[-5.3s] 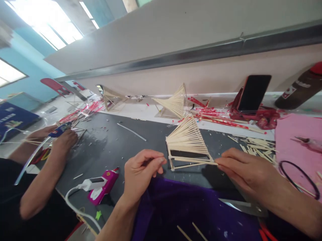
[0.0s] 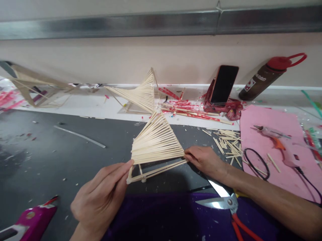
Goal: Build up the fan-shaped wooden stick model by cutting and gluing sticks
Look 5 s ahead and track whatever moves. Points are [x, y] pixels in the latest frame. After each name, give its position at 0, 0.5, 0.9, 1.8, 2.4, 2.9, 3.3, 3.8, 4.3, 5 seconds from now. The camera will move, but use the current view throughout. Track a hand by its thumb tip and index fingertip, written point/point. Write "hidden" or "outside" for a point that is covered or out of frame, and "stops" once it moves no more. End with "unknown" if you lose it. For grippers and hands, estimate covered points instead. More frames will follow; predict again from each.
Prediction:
thin wooden stick: [159, 159] [159, 159] [159, 159] [161, 161] [162, 162] [162, 162] [161, 161] [194, 160] [181, 228] outside
left hand: [128, 173]/[133, 163] [129, 173]/[134, 163] [127, 173]/[133, 162] [129, 175]/[133, 167] [129, 174]/[135, 167] [131, 176]/[134, 168] [131, 173]/[134, 166] [111, 184]/[113, 174] [183, 235]/[186, 206] [206, 238]/[200, 214]
right hand: [186, 156]/[184, 156] [186, 156]/[183, 156] [186, 155]/[190, 158] [187, 160]/[188, 160] [187, 161]/[188, 162] [187, 160]/[188, 162] [186, 159]/[189, 159] [203, 169]/[205, 171] outside [298, 177]/[285, 176]

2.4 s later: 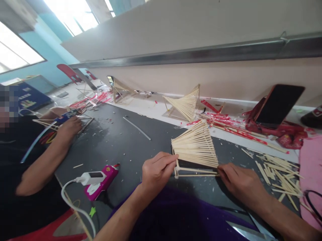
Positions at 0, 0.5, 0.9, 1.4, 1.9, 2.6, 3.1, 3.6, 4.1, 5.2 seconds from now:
thin wooden stick: [198, 163] [198, 163] [197, 162] [231, 172] [215, 222] outside outside [219, 233] [217, 229] [221, 233]
light pink glue gun with orange trigger: outside outside outside outside outside outside outside outside [311, 212] [305, 204]
left hand: [175, 161]/[180, 158] [175, 163]/[179, 158] [175, 161]/[179, 157] [166, 163]/[169, 156] [222, 222]/[223, 205] outside/[234, 223] outside/[236, 229] [230, 228]/[230, 224] [227, 223]/[229, 221] [232, 229]/[232, 225]
right hand: [221, 171]/[221, 173] [220, 171]/[221, 173] [220, 169]/[222, 170] [241, 184]/[242, 187] outside outside outside unknown

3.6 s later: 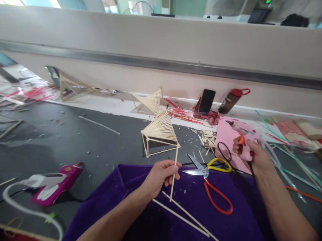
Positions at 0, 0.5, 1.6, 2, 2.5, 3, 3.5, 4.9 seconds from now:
light pink glue gun with orange trigger: [228, 140] [209, 144] [207, 142] [208, 145] [210, 154] [209, 151] [210, 148] [208, 151]

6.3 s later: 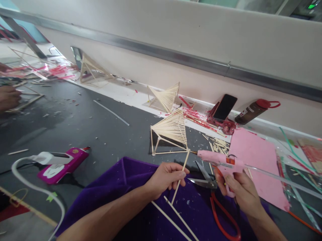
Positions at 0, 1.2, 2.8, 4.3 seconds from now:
thin wooden stick: [181, 177] [157, 149] [155, 148] [155, 146]
light pink glue gun with orange trigger: [224, 163] [227, 183] hidden hidden
left hand: [186, 174]/[189, 175] [158, 146]/[162, 146] [158, 147]/[161, 146] [158, 144]/[160, 144]
right hand: [226, 176]/[217, 178] [225, 200]/[217, 201] unknown

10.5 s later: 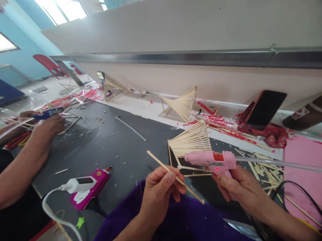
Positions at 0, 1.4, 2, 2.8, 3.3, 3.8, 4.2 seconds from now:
thin wooden stick: [176, 177] [178, 176] [180, 184] [180, 179] [176, 181] [181, 213] outside
light pink glue gun with orange trigger: [215, 162] outside outside outside outside outside hidden
left hand: [175, 172]/[179, 176] [192, 185]/[183, 176] [195, 195]/[187, 183] [191, 186]/[190, 185] [192, 187]/[184, 179] [190, 210]/[191, 204] [228, 238]/[211, 237]
right hand: [217, 176]/[216, 184] outside outside outside outside outside outside

